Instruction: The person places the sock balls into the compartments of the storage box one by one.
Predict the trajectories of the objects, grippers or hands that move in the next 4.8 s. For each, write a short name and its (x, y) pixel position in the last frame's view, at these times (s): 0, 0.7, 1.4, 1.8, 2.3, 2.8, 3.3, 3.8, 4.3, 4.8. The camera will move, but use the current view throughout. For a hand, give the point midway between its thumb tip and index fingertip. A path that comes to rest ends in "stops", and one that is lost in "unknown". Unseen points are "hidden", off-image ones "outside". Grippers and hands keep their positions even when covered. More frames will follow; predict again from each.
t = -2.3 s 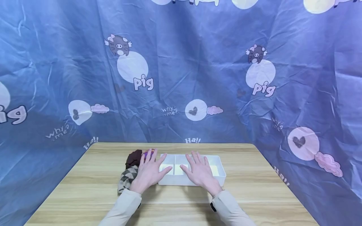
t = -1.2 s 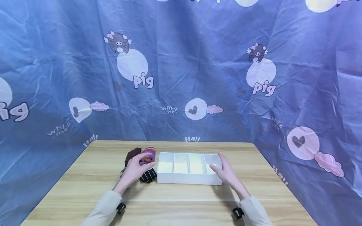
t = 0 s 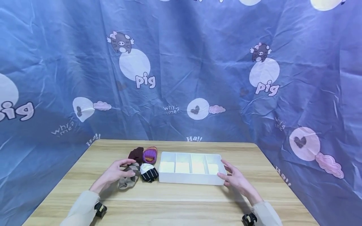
beige argyle sock ball: (129, 177) (130, 176) (131, 178) (130, 178) (131, 173) (136, 166) (149, 161) (163, 160) (167, 161) (167, 162)
left hand: (136, 169) (138, 172) (138, 173) (136, 173) (135, 167) (139, 160) (152, 155) (167, 154) (172, 156) (174, 156)

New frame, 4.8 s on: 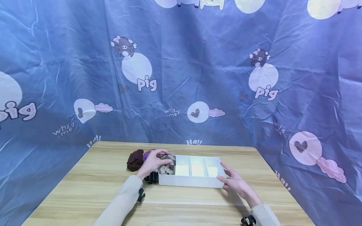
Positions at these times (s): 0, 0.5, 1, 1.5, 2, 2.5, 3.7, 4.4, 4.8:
black and white striped sock ball: (152, 177) (152, 177) (152, 177) (152, 177) (152, 177) (149, 177) (149, 181) (147, 170) (151, 165)
left hand: (173, 159) (171, 158) (163, 157) (154, 164) (153, 170) (154, 177) (153, 182) (151, 168) (154, 162)

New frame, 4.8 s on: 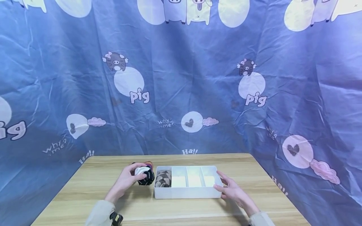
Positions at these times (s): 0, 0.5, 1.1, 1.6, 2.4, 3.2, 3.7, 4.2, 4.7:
black and white striped sock ball: (145, 176) (154, 174) (165, 175) (171, 175) (178, 173) (179, 176) stops
left hand: (148, 173) (158, 172) (168, 172) (175, 171) (182, 170) (184, 172) (182, 170) (181, 170) (177, 169)

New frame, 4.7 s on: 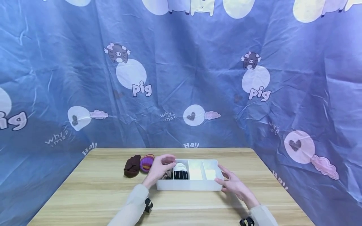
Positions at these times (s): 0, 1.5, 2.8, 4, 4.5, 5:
dark brown sock ball: (132, 166) (132, 166) (133, 166) (132, 160) (140, 159) (147, 158)
left hand: (179, 162) (139, 155) (138, 165) (135, 157) (142, 156) (150, 155)

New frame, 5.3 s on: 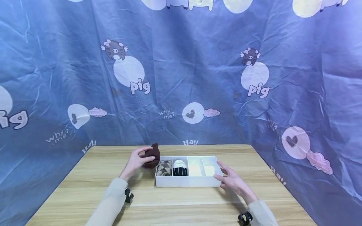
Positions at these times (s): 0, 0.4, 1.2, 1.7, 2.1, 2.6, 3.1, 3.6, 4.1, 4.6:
dark brown sock ball: (152, 157) (158, 157) (171, 159) (177, 160) (187, 162) (194, 163) (195, 165) (196, 165) stops
left hand: (155, 154) (161, 154) (175, 157) (182, 158) (191, 158) (198, 158) (201, 161) (200, 162) stops

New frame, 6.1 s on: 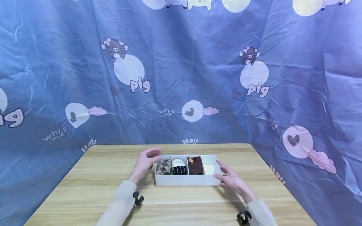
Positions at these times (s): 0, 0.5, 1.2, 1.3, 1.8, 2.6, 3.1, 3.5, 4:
purple and orange sock ball: (146, 159) (146, 159) (146, 159) (146, 159) (146, 160) (146, 162) (147, 155) (151, 152) (160, 153)
left hand: (163, 155) (150, 155) (148, 154) (149, 154) (150, 154) (150, 159) (151, 151) (155, 149) (163, 148)

